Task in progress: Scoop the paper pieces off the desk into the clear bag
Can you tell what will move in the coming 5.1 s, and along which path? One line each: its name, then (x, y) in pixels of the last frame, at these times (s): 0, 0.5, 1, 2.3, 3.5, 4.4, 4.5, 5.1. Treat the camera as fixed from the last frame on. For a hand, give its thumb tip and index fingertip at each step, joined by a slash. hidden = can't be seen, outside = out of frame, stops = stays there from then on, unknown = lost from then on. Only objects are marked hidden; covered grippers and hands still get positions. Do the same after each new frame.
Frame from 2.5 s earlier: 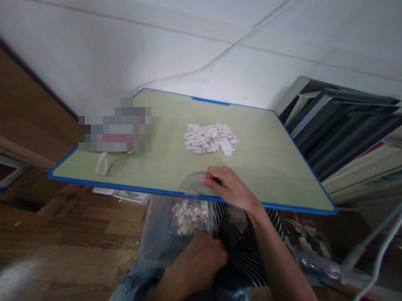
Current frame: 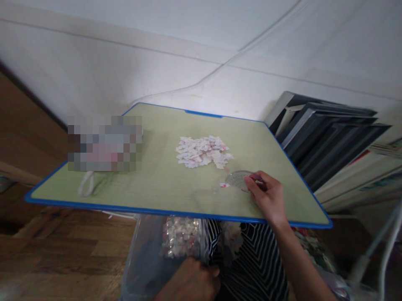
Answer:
clear plastic protractor: (241, 181) (244, 179) (240, 181) (195, 195) (198, 204) (203, 199) (220, 190) (243, 183)
right hand: (243, 176)/(248, 185) (248, 175)/(252, 183) (243, 178)/(247, 186) (203, 192)/(213, 205) (201, 200)/(213, 211) (211, 196)/(219, 207) (227, 188)/(231, 199) (246, 181)/(253, 191)

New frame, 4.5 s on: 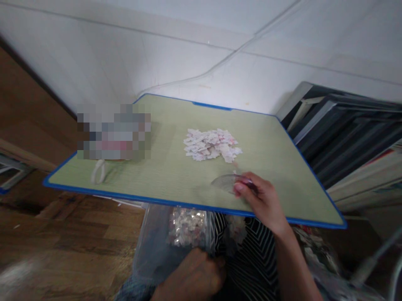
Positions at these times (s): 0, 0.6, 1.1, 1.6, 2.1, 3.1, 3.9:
clear plastic protractor: (229, 184) (252, 178) (255, 188) (258, 193) (266, 206) stops
white paper scrap with pink mark: (235, 173) (234, 173) (236, 189) (240, 200) (244, 208) (243, 212) hidden
right hand: (236, 182)/(240, 193) (256, 176)/(262, 186) (256, 180)/(267, 193) (257, 187)/(273, 198) (263, 199)/(276, 208) (265, 199)/(271, 207) (263, 195)/(274, 206)

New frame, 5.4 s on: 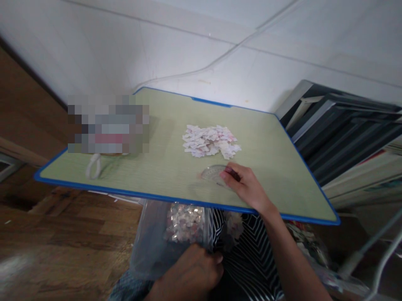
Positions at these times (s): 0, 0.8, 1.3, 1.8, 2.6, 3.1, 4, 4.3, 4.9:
clear plastic protractor: (215, 175) (204, 191) (241, 156) (254, 146) (245, 158) (249, 161) (249, 160) (248, 164) (249, 168)
small square white paper scrap: hidden hidden hidden hidden (225, 163) (220, 175) stops
left hand: (211, 275)/(211, 281) (210, 275)/(212, 280) (212, 276)/(210, 278) (208, 273)/(210, 279) (205, 273)/(210, 280) stops
right hand: (220, 173)/(229, 182) (207, 188)/(219, 195) (244, 156)/(249, 165) (257, 145)/(261, 152) (247, 154)/(254, 160) (249, 158)/(254, 163) (251, 158)/(255, 163) (250, 161)/(252, 164) (250, 164)/(252, 166)

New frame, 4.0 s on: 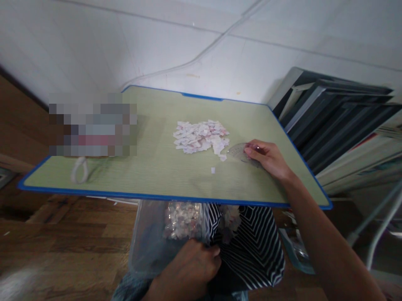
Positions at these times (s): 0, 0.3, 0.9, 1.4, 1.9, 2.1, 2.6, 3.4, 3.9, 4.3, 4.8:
clear plastic protractor: (242, 153) (241, 157) (241, 160) (248, 169) (246, 174) (250, 178) (252, 185) (241, 168) (241, 176) (253, 187) (255, 185)
small square white paper scrap: (213, 170) (213, 170) (213, 170) (213, 170) (213, 170) (213, 170) (213, 170) (213, 170) (226, 188) (239, 201) hidden
larger white paper scrap: (223, 157) (221, 162) (223, 168) (227, 179) (229, 184) (233, 190) (237, 200) hidden hidden hidden hidden
right hand: (243, 151)/(248, 155) (242, 153)/(245, 157) (241, 157)/(244, 159) (244, 164)/(245, 165) (243, 169)/(243, 171) (247, 172)/(247, 176) (249, 181)/(255, 185) (239, 164)/(244, 168) (238, 171)/(247, 174) (250, 182)/(260, 187) (251, 177)/(257, 181)

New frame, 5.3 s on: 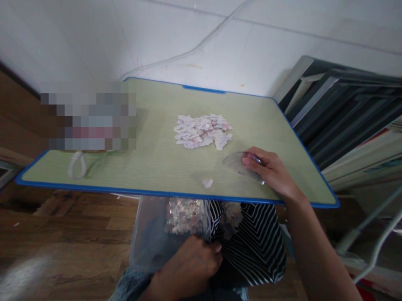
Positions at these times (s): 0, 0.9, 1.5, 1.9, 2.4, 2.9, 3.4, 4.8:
clear plastic protractor: (241, 166) (227, 175) (225, 175) (219, 183) (224, 181) (223, 178) (229, 167) (253, 185)
small white paper scrap: (208, 183) (205, 187) (205, 187) (204, 188) (203, 183) (203, 182) (211, 167) (235, 184)
right hand: (240, 157)/(247, 165) (230, 172)/(238, 181) (230, 173)/(236, 181) (227, 175)/(234, 183) (231, 175)/(236, 185) (229, 173)/(235, 182) (232, 166)/(237, 176) (255, 180)/(261, 191)

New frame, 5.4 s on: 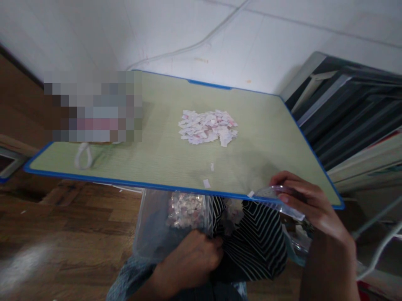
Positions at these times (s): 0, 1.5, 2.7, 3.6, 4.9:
clear plastic protractor: (276, 199) (267, 193) (235, 166) (236, 165) (257, 166)
right hand: (276, 191)/(279, 199) (269, 187)/(272, 196) (242, 163)/(248, 175) (239, 164)/(241, 174) (262, 167)/(264, 175)

